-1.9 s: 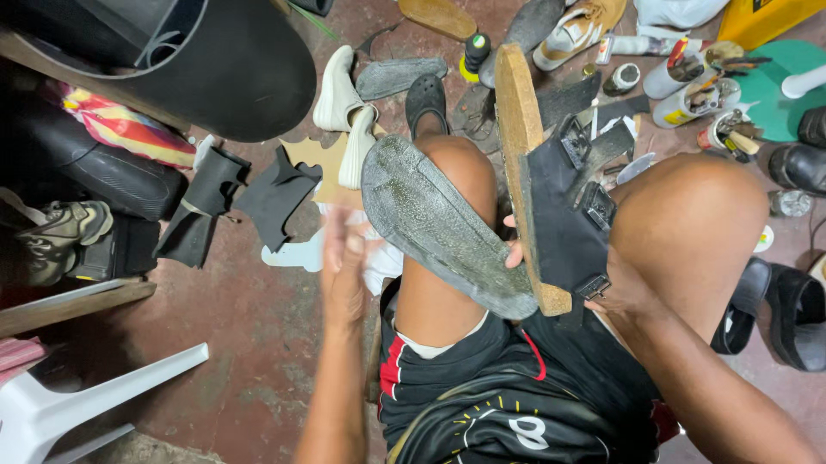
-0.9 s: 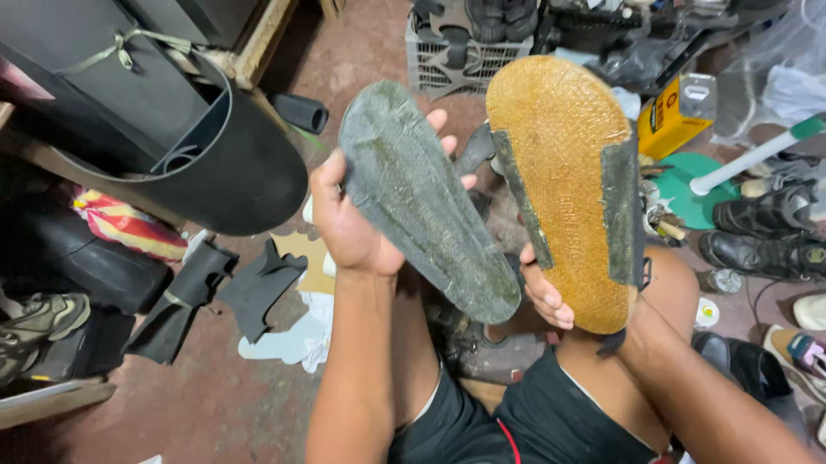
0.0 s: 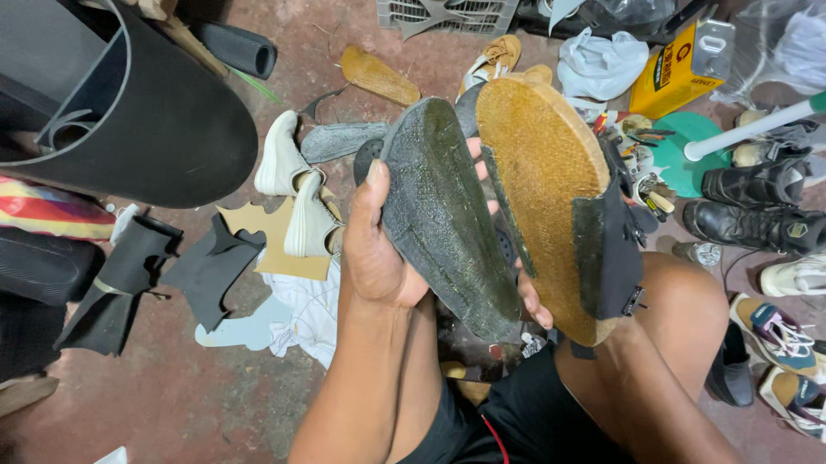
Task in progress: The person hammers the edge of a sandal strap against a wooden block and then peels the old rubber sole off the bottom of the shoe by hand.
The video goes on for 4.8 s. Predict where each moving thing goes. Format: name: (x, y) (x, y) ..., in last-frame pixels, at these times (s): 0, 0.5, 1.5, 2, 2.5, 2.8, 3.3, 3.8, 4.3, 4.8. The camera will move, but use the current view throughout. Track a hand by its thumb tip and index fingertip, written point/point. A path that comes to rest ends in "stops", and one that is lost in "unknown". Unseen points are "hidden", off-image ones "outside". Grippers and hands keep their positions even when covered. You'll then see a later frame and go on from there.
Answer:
black buckled sandal with cork footbed: (558, 209) (547, 218) (481, 265) (480, 298) (479, 282) (477, 277) (474, 278) (475, 277) (483, 265) (485, 250)
dark gray rubber sole: (445, 217) (456, 214) (399, 189) (426, 226) (431, 229) (429, 225) (425, 225) (420, 222) (406, 220) (401, 238)
left hand: (372, 166)/(449, 136) (396, 173)/(436, 146) (361, 225)/(422, 138) (369, 305)/(454, 192) (389, 301)/(477, 188) (387, 293)/(467, 183) (382, 292)/(473, 200) (387, 284)/(457, 174) (391, 258)/(459, 157) (377, 204)/(453, 145)
right hand: (591, 218)/(520, 265) (568, 225)/(518, 260) (547, 284)/(551, 279) (545, 295)/(547, 252) (542, 285)/(539, 254) (537, 286)/(537, 249) (533, 293)/(535, 254) (536, 295)/(537, 258) (539, 289)/(549, 279) (535, 280)/(541, 254)

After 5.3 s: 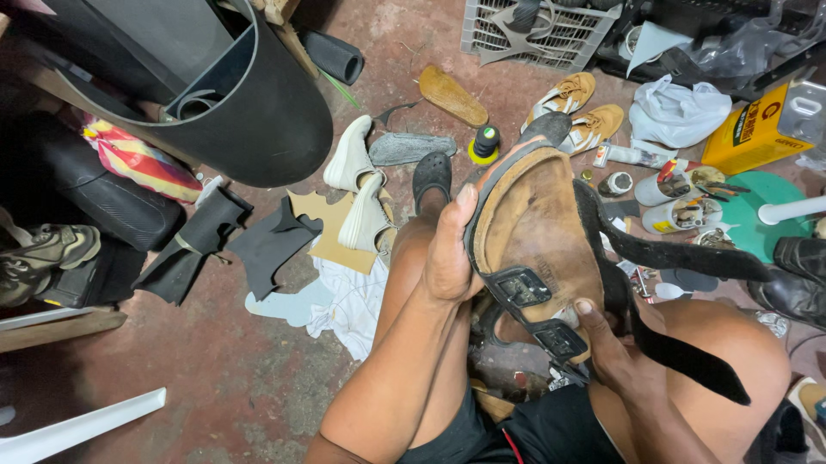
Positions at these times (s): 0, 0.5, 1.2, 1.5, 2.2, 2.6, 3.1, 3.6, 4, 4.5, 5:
black buckled sandal with cork footbed: (537, 255) (540, 252) (536, 243) (534, 240) (535, 246) (533, 218) (535, 231) (549, 225) (549, 228) (517, 282) (514, 237)
dark gray rubber sole: (472, 232) (473, 236) (478, 236) (478, 236) (498, 261) (507, 260) (503, 272) (501, 245) (491, 220) (497, 202) (444, 206)
left hand: (468, 186)/(531, 153) (470, 176)/(525, 156) (471, 168)/(526, 159) (470, 165)/(520, 157) (465, 171)/(525, 161) (486, 180)/(533, 173) (484, 190)/(529, 181) (487, 214)/(540, 198) (466, 222)/(516, 181) (486, 238)/(482, 197) (409, 187)/(474, 161)
right hand: (581, 301)/(583, 285) (580, 299)/(590, 282) (576, 292)/(579, 279) (570, 291)/(569, 271) (571, 293)/(562, 258) (575, 266)/(566, 231) (565, 272)/(566, 247) (582, 285)/(582, 259) (571, 290)/(584, 290) (584, 326)/(602, 280) (574, 301)/(588, 277)

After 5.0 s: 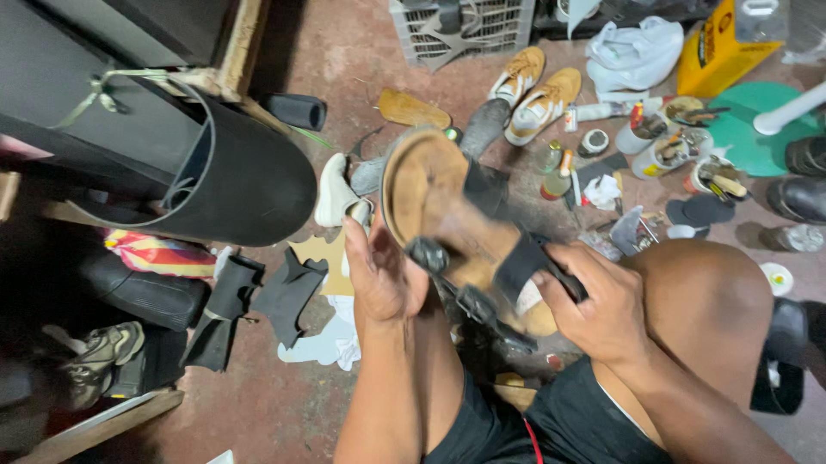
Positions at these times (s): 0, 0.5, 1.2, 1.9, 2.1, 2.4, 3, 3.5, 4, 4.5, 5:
black buckled sandal with cork footbed: (467, 235) (459, 176) (449, 192) (459, 203) (467, 205) (470, 206) (475, 210) (490, 211) (520, 232) (540, 271) (499, 288)
dark gray rubber sole: (394, 226) (449, 243) (443, 258) (452, 260) (458, 266) (465, 269) (471, 266) (479, 262) (517, 260) (525, 304) (500, 315)
left hand: (346, 222)/(405, 178) (406, 190)/(453, 166) (401, 192)/(447, 174) (412, 197)/(453, 192) (417, 198)/(461, 189) (423, 197)/(469, 186) (432, 203)/(477, 190) (430, 192)/(500, 195) (528, 264)/(512, 191) (465, 278)/(453, 226) (447, 300)/(413, 256)
right hand: (541, 279)/(545, 253) (512, 200)/(512, 210) (487, 269)/(484, 226) (494, 277)/(484, 253) (495, 293)/(476, 246) (485, 278)/(474, 241) (493, 273)/(480, 231) (523, 253)/(520, 236) (544, 220)/(535, 219) (520, 243)/(496, 224) (465, 259)/(442, 247)

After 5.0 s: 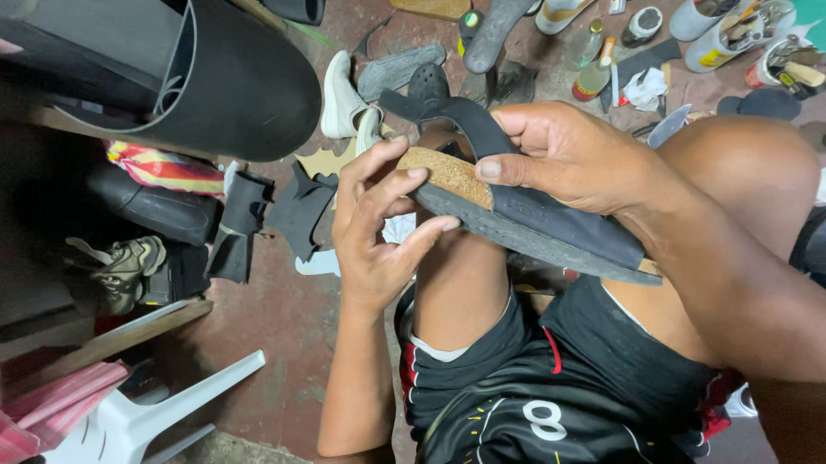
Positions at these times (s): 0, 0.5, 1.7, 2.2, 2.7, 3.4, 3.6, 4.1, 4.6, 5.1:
black buckled sandal with cork footbed: (523, 206) (508, 203) (508, 210) (516, 201) (512, 198) (502, 195) (502, 192) (496, 197) (505, 152) (529, 229)
dark gray rubber sole: (523, 238) (514, 233) (516, 239) (520, 258) (508, 231) (497, 227) (491, 228) (494, 235) (532, 186) (578, 260)
left hand: (459, 222)/(417, 169) (463, 221)/(420, 187) (446, 232)/(416, 217) (456, 246)/(426, 226) (428, 216)/(417, 189) (425, 207)/(397, 171) (423, 200)/(398, 170) (406, 178)/(409, 161) (364, 223)/(393, 189) (444, 249)/(444, 244)
right hand: (482, 172)/(454, 157) (470, 183)/(457, 171) (460, 195)/(465, 189) (465, 178)/(462, 170) (469, 177)/(475, 172) (470, 177)/(477, 175) (472, 170)/(479, 171) (457, 167)/(457, 136) (616, 162)/(677, 77) (615, 252)/(635, 184)

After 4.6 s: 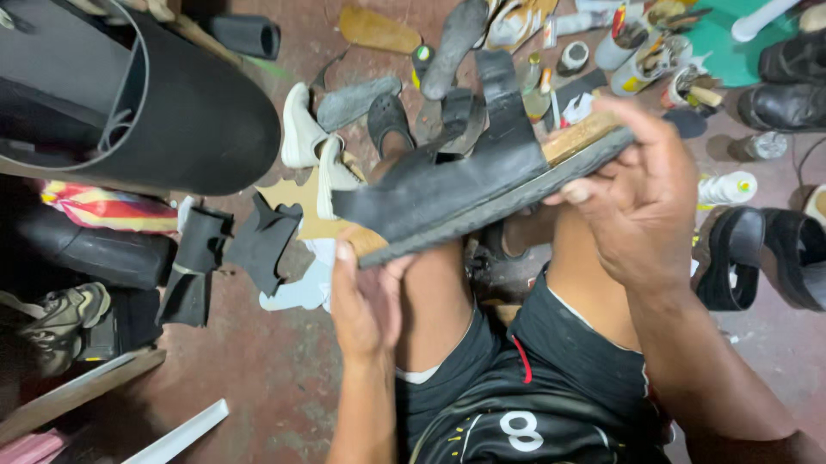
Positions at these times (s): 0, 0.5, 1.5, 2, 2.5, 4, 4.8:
black buckled sandal with cork footbed: (471, 178) (497, 244) (504, 245) (485, 235) (488, 243) (484, 241) (494, 246)
dark gray rubber sole: (497, 206) (541, 270) (548, 281) (602, 339) (543, 314) (514, 288) (508, 289)
left hand: (343, 247)/(370, 215) (421, 266)/(421, 263) (483, 210)/(481, 230) (445, 199)/(457, 200) (448, 222)/(466, 217) (453, 238)/(472, 235) (443, 261)/(459, 263)
right hand: (565, 183)/(606, 114) (572, 261)/(582, 201) (535, 276)/(563, 217) (648, 329)/(640, 298) (552, 302)/(566, 259) (523, 269)/(557, 225) (521, 287)/(531, 236)

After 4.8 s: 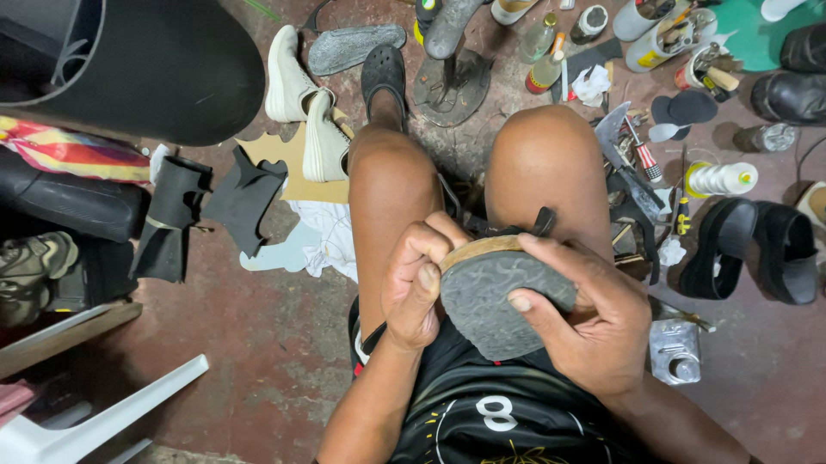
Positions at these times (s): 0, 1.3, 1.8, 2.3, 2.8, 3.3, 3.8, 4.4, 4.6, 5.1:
black buckled sandal with cork footbed: (488, 253) (479, 245) (447, 243) (440, 241) (451, 233) (425, 171) (510, 48) (528, 144) (527, 155) (514, 142)
dark gray rubber sole: (501, 299) (490, 288) (451, 289) (448, 293) (450, 291) (491, 253) (465, 146) (608, 170) (617, 175) (580, 173)
left hand: (428, 272)/(448, 268) (444, 277)/(429, 254) (392, 280)/(375, 256) (388, 285)/(368, 264) (403, 266)/(388, 232) (334, 232)/(322, 208) (500, 267)/(444, 198) (538, 289)/(475, 223) (533, 292)/(471, 230) (517, 294)/(464, 236)
right hand: (516, 296)/(531, 241) (497, 267)/(504, 232) (476, 281)/(480, 232) (466, 268)/(469, 235) (474, 284)/(480, 237) (538, 339)/(514, 267) (495, 144)/(500, 113) (577, 217)/(610, 122) (587, 230)/(615, 139) (556, 220)/(577, 148)

